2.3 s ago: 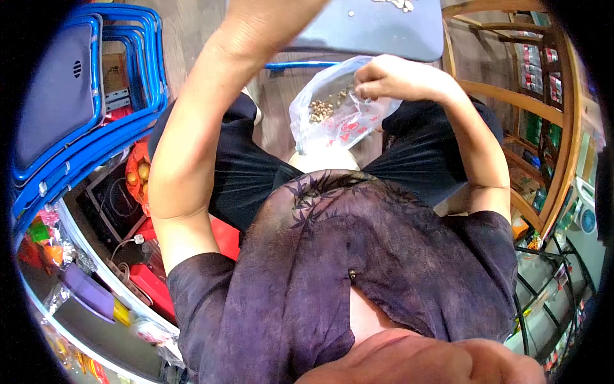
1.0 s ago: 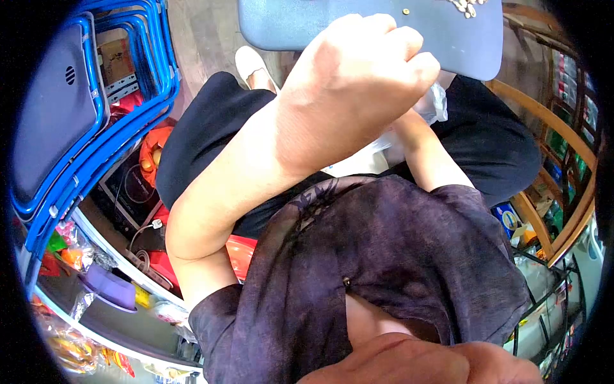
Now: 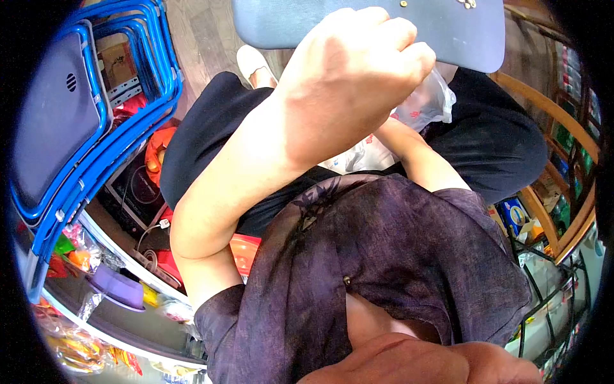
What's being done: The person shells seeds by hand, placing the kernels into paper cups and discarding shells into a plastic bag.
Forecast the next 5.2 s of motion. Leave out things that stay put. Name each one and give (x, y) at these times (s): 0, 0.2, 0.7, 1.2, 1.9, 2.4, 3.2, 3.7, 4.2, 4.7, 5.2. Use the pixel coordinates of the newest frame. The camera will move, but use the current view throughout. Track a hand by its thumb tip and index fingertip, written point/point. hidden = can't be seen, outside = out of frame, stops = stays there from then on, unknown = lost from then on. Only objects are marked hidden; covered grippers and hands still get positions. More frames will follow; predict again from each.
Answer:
small handful of peanuts: hidden hidden hidden (380, 122) (543, 29) (516, 1) hidden hidden hidden outside hidden
left hand: (404, 69)/(406, 63) (406, 78)/(406, 70) (401, 78)/(404, 68) (466, 43)/(475, 41) unknown
right hand: (353, 95)/(354, 92) (353, 95)/(353, 92) (356, 95)/(356, 93) (377, 128)/(375, 128) unknown

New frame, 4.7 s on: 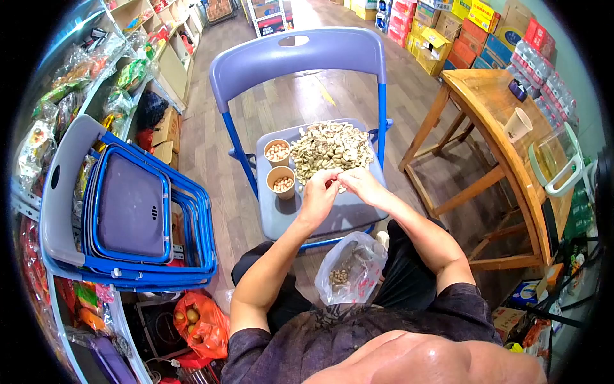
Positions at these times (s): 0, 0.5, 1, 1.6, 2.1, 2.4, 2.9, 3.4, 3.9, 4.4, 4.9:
left hand: (338, 182)/(340, 174) (338, 176)/(337, 170) (337, 180)/(334, 176) (336, 190)/(335, 186) (338, 188)/(335, 186) (333, 186)/(334, 183) (324, 178)/(328, 176) (327, 180)/(332, 177) (325, 184)/(328, 184) (323, 176)/(328, 178) (327, 179)/(329, 180)
right hand: (342, 176)/(342, 189) (342, 166)/(340, 182) (340, 172)/(347, 186) (336, 185)/(339, 196) (336, 185)/(345, 195) (336, 186)/(335, 196) (341, 180)/(340, 180) (332, 182)/(332, 191) (327, 186)/(327, 199) (331, 179)/(336, 189) (330, 183)/(333, 192)

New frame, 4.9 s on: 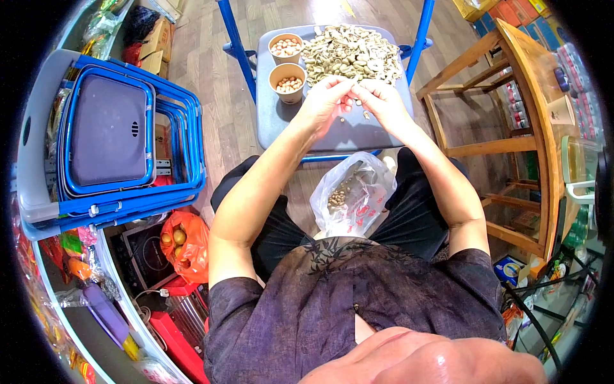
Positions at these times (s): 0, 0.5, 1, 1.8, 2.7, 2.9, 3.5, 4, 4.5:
small handful of peanuts: (352, 88) hidden hidden (369, 90) (366, 92) (366, 92) (367, 90) (368, 88) (362, 91)
left hand: (351, 83)/(353, 86) (340, 74)/(343, 78) (291, 70)/(285, 72) (368, 90)/(373, 85) (363, 96)/(362, 97) (362, 97)/(360, 98) (364, 88)/(363, 95) (365, 84)/(367, 89) (362, 90)/(363, 88)
right hand: (354, 90)/(355, 102) (362, 85)/(365, 100) (364, 82)/(363, 96) (377, 86)/(377, 104) (370, 86)/(374, 105) (371, 86)/(376, 106) (370, 84)/(369, 103) (373, 80)/(373, 100) (367, 83)/(367, 102)

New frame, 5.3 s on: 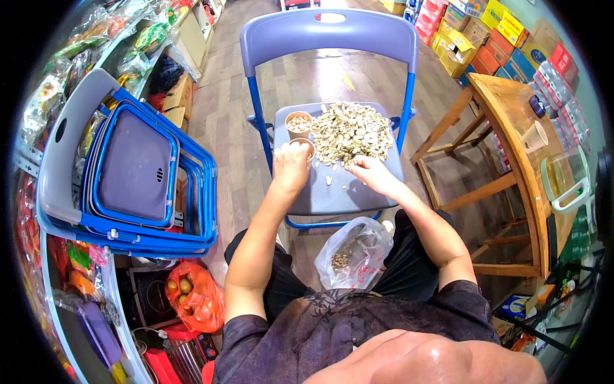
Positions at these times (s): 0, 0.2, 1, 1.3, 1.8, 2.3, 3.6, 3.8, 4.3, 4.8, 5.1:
left hand: (304, 155)/(305, 155) (304, 156)/(305, 155) (368, 180)/(372, 173) (353, 159)/(348, 156) (357, 161)/(358, 156) (359, 162)/(359, 162) (358, 162)/(357, 162) (356, 162)/(353, 162) (354, 163)/(352, 160) (355, 166)/(354, 164) (347, 164)/(347, 157)
right hand: (349, 168)/(352, 171) (353, 170)/(357, 166) (365, 149)/(355, 156) (366, 153)/(360, 164) (364, 156)/(364, 170) (365, 156)/(365, 172) (363, 156)/(363, 172) (365, 153)/(367, 168) (359, 160)/(361, 170) stops

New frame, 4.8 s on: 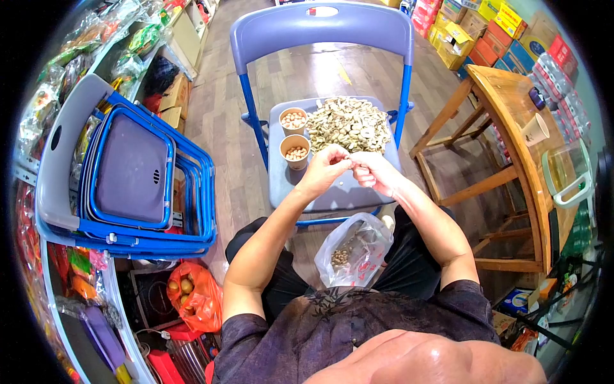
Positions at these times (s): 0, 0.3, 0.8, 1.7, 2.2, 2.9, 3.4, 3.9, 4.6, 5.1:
left hand: (350, 162)/(349, 160) (342, 161)/(342, 153) (312, 143)/(311, 139) (362, 161)/(366, 153) (349, 141)/(355, 140) (358, 162)/(359, 155) (357, 152)/(350, 126) (382, 162)/(379, 138) (321, 167)/(341, 168) (364, 267)/(365, 264)
right hand: (354, 157)/(357, 167) (353, 158)/(354, 164) (368, 139)/(352, 148) (381, 133)/(352, 144) (380, 133)/(353, 143) (387, 128)/(358, 135) (369, 137)/(372, 122) (434, 133)/(414, 108) (387, 224)/(396, 205) (377, 238)/(380, 242)

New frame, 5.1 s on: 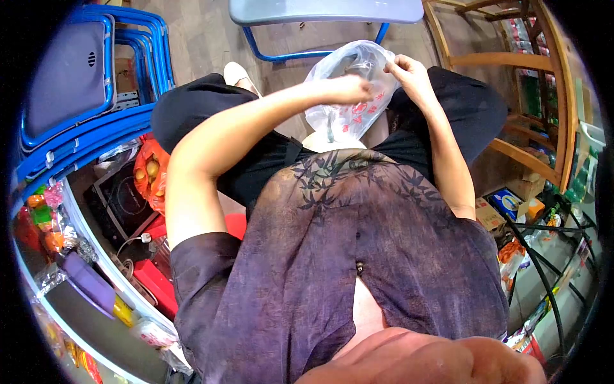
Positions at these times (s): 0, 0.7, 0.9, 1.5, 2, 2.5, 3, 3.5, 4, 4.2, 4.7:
clear plastic bag with red print: (350, 96) (342, 87) (342, 83) (339, 85) (341, 85) (342, 78) (340, 83) stops
left hand: (369, 100)/(368, 98) (323, 101)/(325, 102) (320, 95)/(322, 92) (328, 93)/(330, 89) (325, 105)/(333, 101) (330, 99)/(331, 99) (329, 76)/(326, 77) (320, 86)/(318, 84) (348, 66)/(348, 63) (341, 13)/(347, 12) outside
right hand: (388, 64)/(389, 71) (390, 69)/(396, 72) (387, 65)/(392, 67) (378, 57)/(384, 57) (379, 59)/(385, 60) (381, 49)/(388, 52) outside (306, 21)/outside outside outside outside

